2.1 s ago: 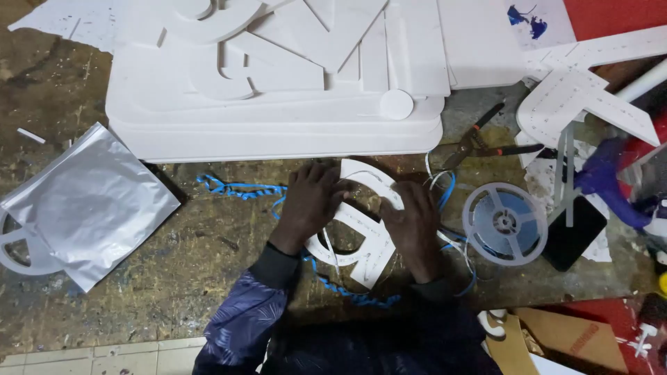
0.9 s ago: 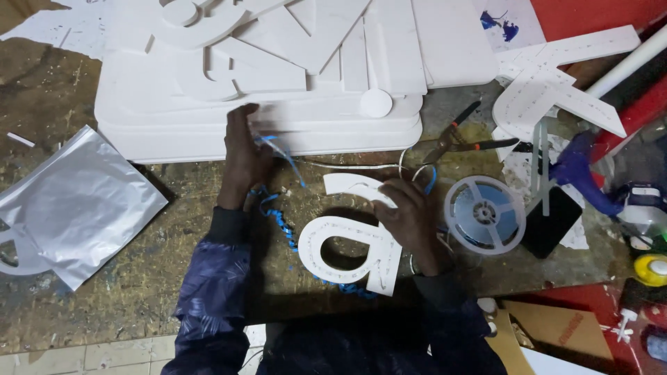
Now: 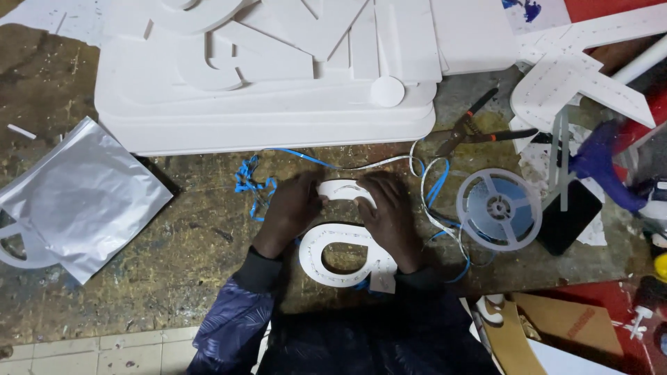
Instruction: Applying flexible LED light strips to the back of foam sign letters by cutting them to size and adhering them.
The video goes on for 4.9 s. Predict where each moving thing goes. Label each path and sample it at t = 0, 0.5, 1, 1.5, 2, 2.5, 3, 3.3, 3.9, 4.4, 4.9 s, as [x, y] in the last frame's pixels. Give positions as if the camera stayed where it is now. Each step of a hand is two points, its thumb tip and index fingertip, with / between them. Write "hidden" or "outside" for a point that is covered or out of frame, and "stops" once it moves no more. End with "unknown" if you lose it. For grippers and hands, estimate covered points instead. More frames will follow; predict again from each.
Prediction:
white foam letter a: [352, 235] [352, 236] [353, 235] [352, 234] [358, 232] [362, 221] stops
snips with black and orange handles: [471, 131] [471, 131] [471, 131] [471, 131] [471, 131] [471, 131] [480, 134] [502, 144] [368, 171] [348, 207] [361, 211]
white LED strip with blue backing: [375, 164] [375, 164] [376, 164] [375, 163] [381, 164] [438, 171] [397, 161] [384, 165] [384, 165] [367, 166] [380, 164]
left hand: [326, 199]/[322, 181] [321, 188]/[320, 182] [321, 185]/[319, 186] [313, 190]/[320, 185] [312, 181]/[318, 171] [433, 152]/[436, 142] [456, 157]/[467, 111] [461, 161]/[500, 116] [302, 166]/[292, 129] [308, 197]/[308, 194] [311, 183]/[312, 182]
right hand: [357, 196]/[357, 183] [358, 199]/[354, 192] [363, 201]/[352, 192] [356, 201]/[332, 191] [362, 205]/[336, 191] [453, 175]/[452, 164] [473, 174]/[476, 165] [484, 186]/[521, 170] [384, 195]/[394, 155] [350, 234]/[352, 229] [364, 235]/[371, 226]

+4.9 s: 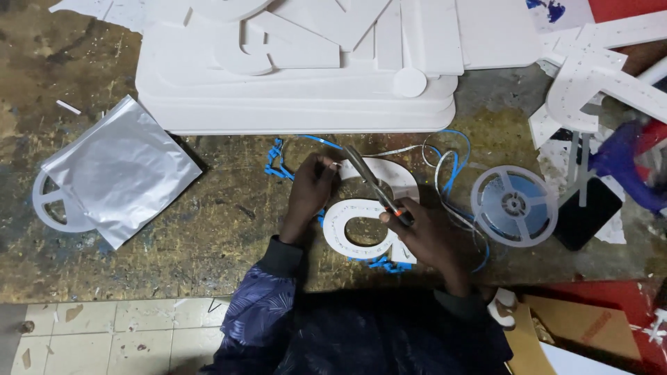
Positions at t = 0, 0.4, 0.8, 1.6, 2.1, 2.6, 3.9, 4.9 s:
snips with black and orange handles: [381, 193] [382, 185] [376, 192] [376, 194] [376, 195] [379, 191] [452, 149] [452, 149]
left hand: [333, 166]/[333, 166] [335, 162]/[336, 161] [334, 163]/[334, 164] [336, 165]/[338, 165] [335, 166]/[338, 165] [329, 156]/[331, 156] [342, 163]/[339, 149] [341, 155]/[341, 136]
right hand: [383, 216]/[390, 210] [392, 205]/[394, 210] [384, 203]/[392, 210] [381, 209]/[386, 218] [381, 208]/[382, 215] [386, 204]/[385, 210] [357, 165]/[356, 160] [354, 164]/[353, 159]

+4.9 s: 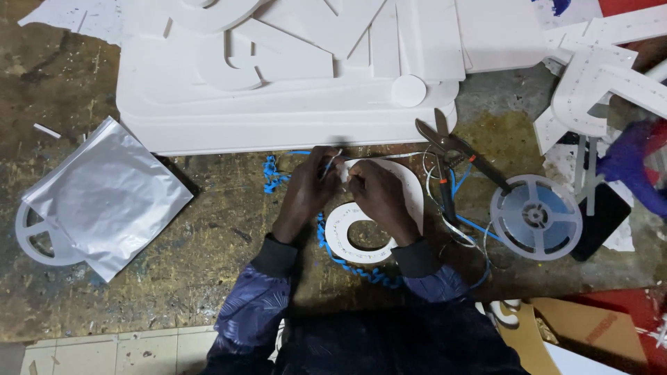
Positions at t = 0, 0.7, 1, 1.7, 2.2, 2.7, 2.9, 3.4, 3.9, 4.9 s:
white foam letter a: [371, 211] [371, 214] [373, 214] [372, 212] [373, 212] [370, 210] [373, 210] [384, 187] [392, 154] [598, 64]
white LED strip with blue backing: [401, 155] [399, 154] [402, 154] [397, 156] [401, 154] [398, 155] [398, 158] [387, 162] [348, 160] [403, 157]
left hand: [338, 174]/[337, 154] [345, 174]/[342, 159] [344, 176]/[342, 160] [345, 176]/[340, 161] [346, 174]/[351, 160] [335, 186]/[337, 166] [338, 186]/[332, 170] [371, 201]/[352, 168] [365, 169]/[344, 147] [373, 175]/[372, 163]
right hand: [352, 180]/[351, 174] [352, 173]/[354, 170] [350, 173]/[353, 172] [366, 186]/[351, 175] [367, 192]/[359, 172] [360, 197]/[359, 180] [362, 222]/[361, 194] [388, 205]/[389, 180] [459, 200]/[445, 202] [471, 179]/[452, 155]

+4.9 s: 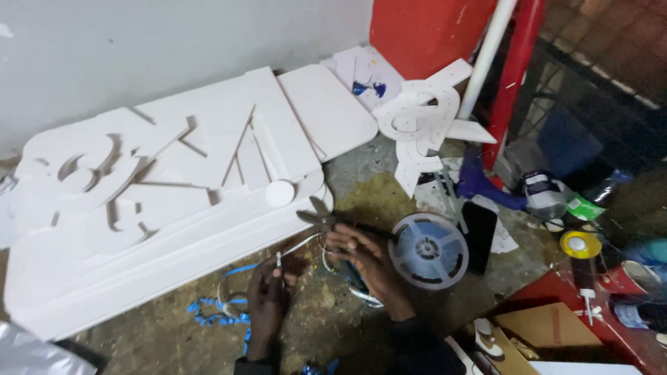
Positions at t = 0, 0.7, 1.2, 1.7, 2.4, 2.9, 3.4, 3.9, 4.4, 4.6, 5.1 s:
small white foam disc: [279, 193] [279, 193] [279, 193] [279, 193] [260, 279] [278, 315] [276, 336] stops
white LED strip with blue backing: [300, 245] [289, 257] [292, 275] [325, 268] [313, 268] [307, 269] [307, 274] [300, 274] [295, 286] [303, 280] [298, 280]
left hand: [278, 271]/[276, 260] [281, 302]/[283, 287] [197, 311]/[200, 290] [253, 246]/[248, 211] [261, 284]/[258, 256] [273, 315]/[271, 295] [277, 335]/[269, 314] [288, 352]/[273, 314] [292, 354]/[277, 317] [294, 358]/[278, 319] [283, 346]/[277, 320]
right hand: [351, 245]/[337, 228] [294, 284]/[291, 285] [392, 238]/[386, 243] [363, 250]/[359, 248] [346, 271]/[338, 262] [302, 316]/[303, 303] [303, 318]/[299, 311] [294, 318]/[281, 300] [279, 334]/[269, 332] [290, 331]/[279, 321] [285, 335]/[278, 324]

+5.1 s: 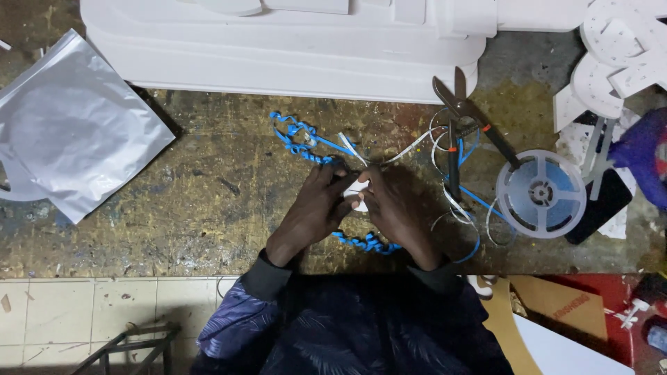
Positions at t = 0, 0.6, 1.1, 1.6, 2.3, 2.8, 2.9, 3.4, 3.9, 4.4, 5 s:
left hand: [357, 208]/[360, 181] [350, 195]/[356, 185] [354, 198]/[354, 197] [348, 205]/[348, 202] [343, 194]/[346, 175] [348, 203]/[355, 189] [345, 205]/[355, 194] [356, 200]/[354, 202] [360, 200]/[354, 202] [363, 197]/[354, 197] [364, 197]/[353, 190]
right hand: [360, 198]/[359, 185] [362, 198]/[361, 190] [373, 194]/[371, 179] [458, 178]/[455, 170] [361, 206]/[360, 202] [365, 202]/[362, 200] [364, 203]/[361, 200] [362, 210]/[364, 194] [374, 212]/[370, 202] [378, 204]/[367, 195] [375, 200]/[379, 190]

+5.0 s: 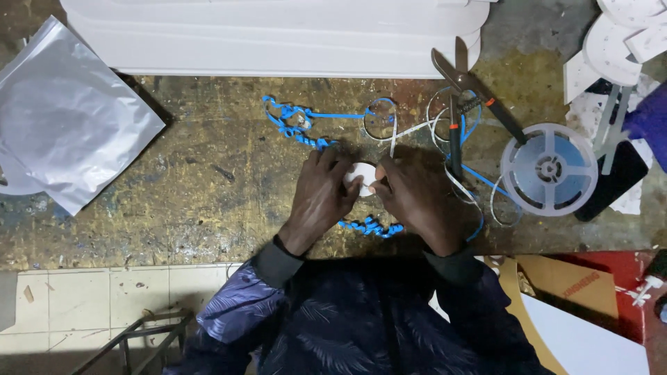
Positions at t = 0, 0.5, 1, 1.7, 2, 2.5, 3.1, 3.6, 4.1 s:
left hand: [361, 180]/[350, 173] [374, 202]/[370, 183] [365, 198]/[369, 188] [366, 198]/[365, 179] [360, 198]/[362, 175] [362, 199]/[362, 168] [362, 201]/[359, 164] [350, 198]/[353, 160] [345, 179]/[358, 159]
right hand: [374, 183]/[377, 172] [376, 188]/[369, 185] [383, 192]/[378, 185] [384, 199]/[378, 192] [370, 199]/[373, 189] [371, 195]/[368, 190] [372, 189]/[369, 194] [375, 192]/[371, 200] [378, 191]/[373, 199]

